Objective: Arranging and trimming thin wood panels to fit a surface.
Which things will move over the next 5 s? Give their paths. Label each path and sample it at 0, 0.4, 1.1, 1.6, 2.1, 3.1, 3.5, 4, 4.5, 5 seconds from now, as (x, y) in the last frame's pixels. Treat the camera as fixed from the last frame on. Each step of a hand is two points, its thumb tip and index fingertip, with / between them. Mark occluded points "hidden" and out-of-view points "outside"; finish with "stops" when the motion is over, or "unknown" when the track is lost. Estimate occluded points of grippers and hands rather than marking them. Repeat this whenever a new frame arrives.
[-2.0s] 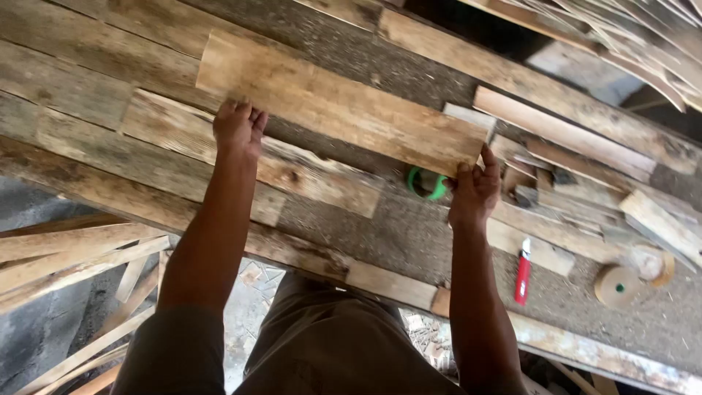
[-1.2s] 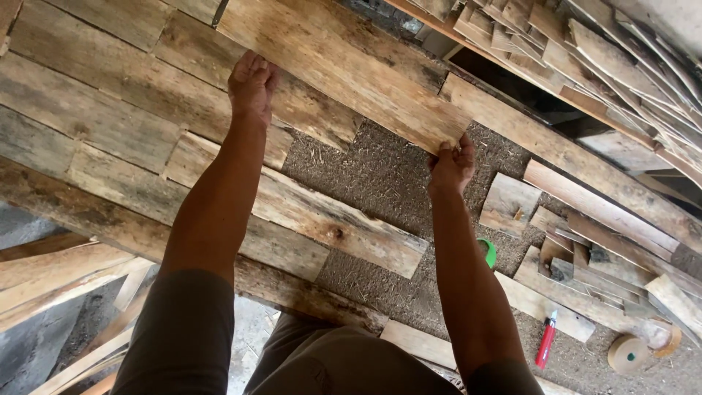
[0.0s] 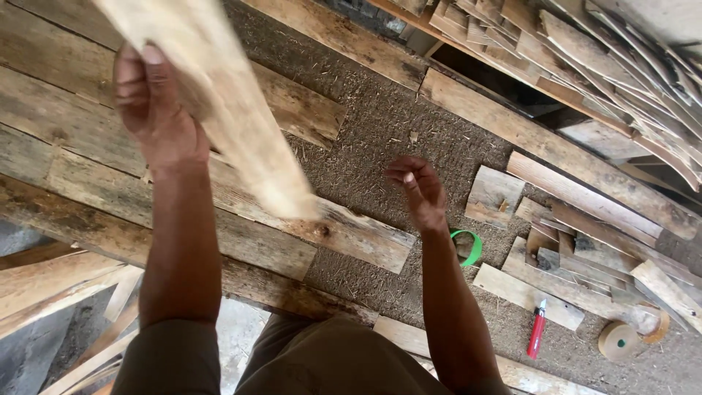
long pale wood panel: (208, 77) (270, 164) (328, 87) (316, 67) (310, 62) (308, 62) stops
left hand: (152, 54)/(152, 45) (349, 139)/(346, 134) (300, 76)/(286, 47) (272, 100)/(246, 70) (277, 96)/(256, 59) (275, 98)/(255, 61) (274, 98)/(254, 61) (277, 99)/(256, 63) (285, 103)/(258, 65) (337, 132)/(309, 86)
right hand: (406, 174)/(402, 161) (482, 204)/(461, 173) (442, 153)/(441, 155) (424, 119)/(427, 124) (420, 113)/(421, 115) (418, 112)/(429, 108) stops

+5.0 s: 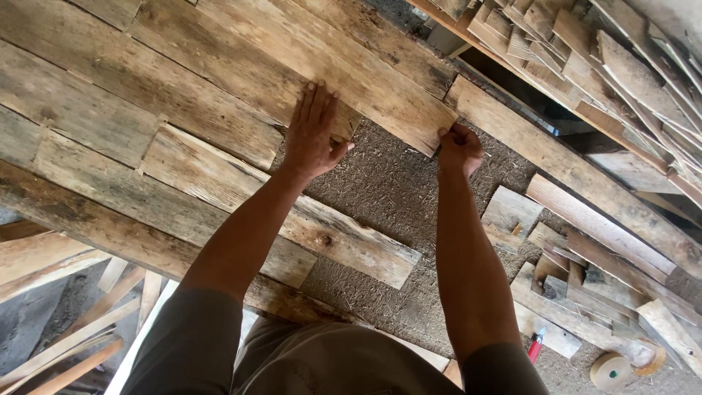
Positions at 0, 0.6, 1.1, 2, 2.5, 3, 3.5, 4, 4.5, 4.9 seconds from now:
long pale wood panel: (329, 61) (331, 60) (332, 59) (329, 62) (331, 59) (331, 60) (334, 60) (334, 60) (384, 85) (429, 111)
left hand: (355, 142)/(333, 90) (351, 142)/(332, 94) (351, 145)/(331, 94) (346, 147)/(328, 94) (349, 147)/(329, 95) (348, 147)/(328, 97) (349, 148)/(330, 97) (350, 145)/(328, 96) (358, 139)/(339, 94) (372, 151)/(366, 102)
right hand: (442, 130)/(453, 128) (444, 131)/(454, 129) (443, 130)/(453, 128) (442, 129)/(452, 127) (443, 129)/(452, 128) (443, 130)/(453, 128) (444, 130)/(454, 128) (445, 134)/(451, 135) (495, 157)/(504, 150) (536, 189)/(543, 183)

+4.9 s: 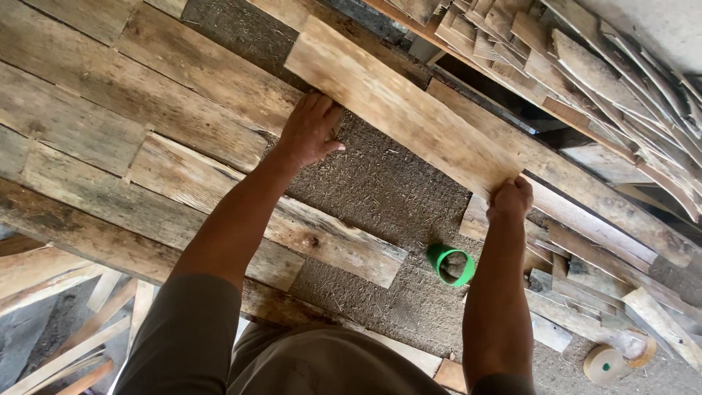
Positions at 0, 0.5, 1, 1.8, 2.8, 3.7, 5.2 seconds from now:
long pale wood panel: (404, 111) (393, 117) (327, 87) (304, 68) (303, 61) (303, 60) (367, 123)
left hand: (349, 149)/(341, 102) (341, 151)/(342, 110) (339, 150)/(341, 108) (340, 146)/(337, 104) (341, 141)/(334, 104) stops
right hand: (508, 178)/(515, 173) (493, 177)/(500, 170) (433, 152)/(438, 149) (414, 134)/(419, 132) (419, 124)/(425, 122) (420, 124)/(427, 121) (402, 140)/(404, 132)

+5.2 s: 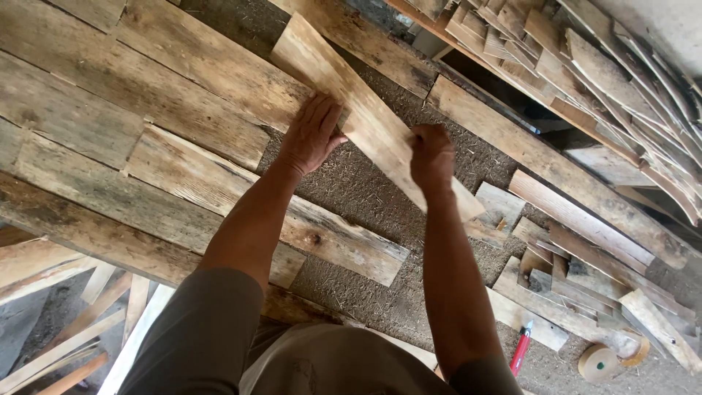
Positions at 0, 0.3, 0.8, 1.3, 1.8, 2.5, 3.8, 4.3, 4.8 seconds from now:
long pale wood panel: (376, 125) (404, 92) (557, 141) (519, 173) (467, 148) (470, 156) (396, 122) (347, 89) (317, 65)
left hand: (351, 138)/(339, 99) (351, 138)/(339, 91) (343, 131)/(344, 97) (332, 124)/(344, 96) (331, 125)/(342, 93) (331, 120)/(341, 92) (337, 123)/(337, 93) stops
right hand: (411, 143)/(414, 135) (474, 139)/(463, 143) (511, 193)/(535, 192) (459, 169)/(475, 162) (435, 161)/(446, 160) (450, 168)/(457, 176) (458, 182)/(497, 178) (453, 153)/(456, 152) (432, 125)/(436, 128)

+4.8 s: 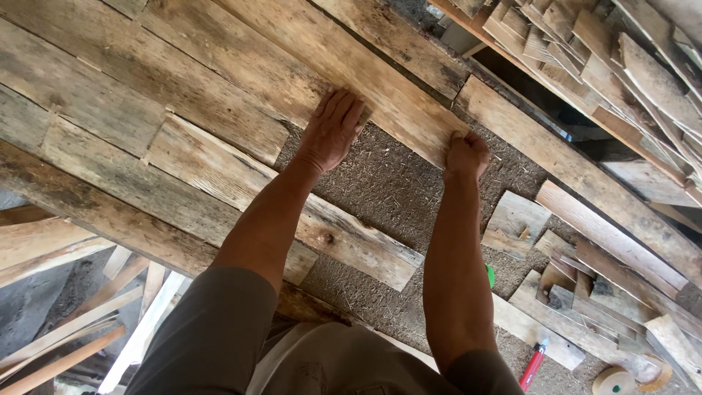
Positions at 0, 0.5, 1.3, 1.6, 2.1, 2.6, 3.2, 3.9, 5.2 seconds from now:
left hand: (360, 125)/(361, 95) (354, 122)/(360, 97) (358, 125)/(359, 96) (358, 126)/(359, 96) (360, 126)/(359, 96) (361, 126)/(360, 96) (362, 127)/(360, 97) (365, 129)/(360, 101) (384, 82)/(380, 42)
right hand: (456, 131)/(460, 135) (453, 125)/(458, 124) (457, 121)/(463, 122) (455, 122)/(464, 123) (461, 130)/(461, 124) (432, 137)/(463, 125) (413, 151)/(466, 119) stops

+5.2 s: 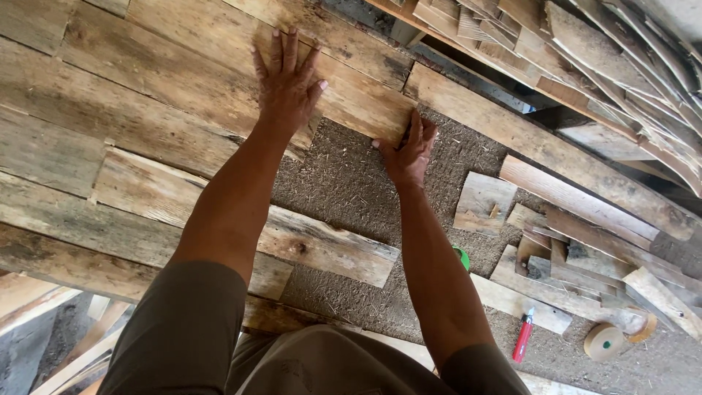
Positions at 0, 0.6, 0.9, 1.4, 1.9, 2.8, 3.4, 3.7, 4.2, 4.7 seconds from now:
red utility knife: (523, 336) (523, 336) (523, 336) (523, 336) (523, 336) (556, 331) (415, 166) (264, 97) (148, 57) (140, 54)
left hand: (328, 80)/(318, 40) (234, 70)/(206, 31) (222, 72)/(176, 49) (229, 72)/(184, 49) (260, 97)/(194, 53) (258, 95)/(184, 52) (252, 90)/(181, 59) (256, 101)/(185, 70) (245, 103)/(173, 71) (237, 99)/(170, 71)
right hand: (372, 143)/(415, 108) (372, 143)/(411, 108) (375, 144)/(413, 109) (402, 136)/(434, 118) (392, 290)/(391, 285) (541, 330)/(560, 335) (418, 173)/(425, 148) (286, 117)/(273, 95) (184, 68)/(160, 46) (179, 62)/(156, 46)

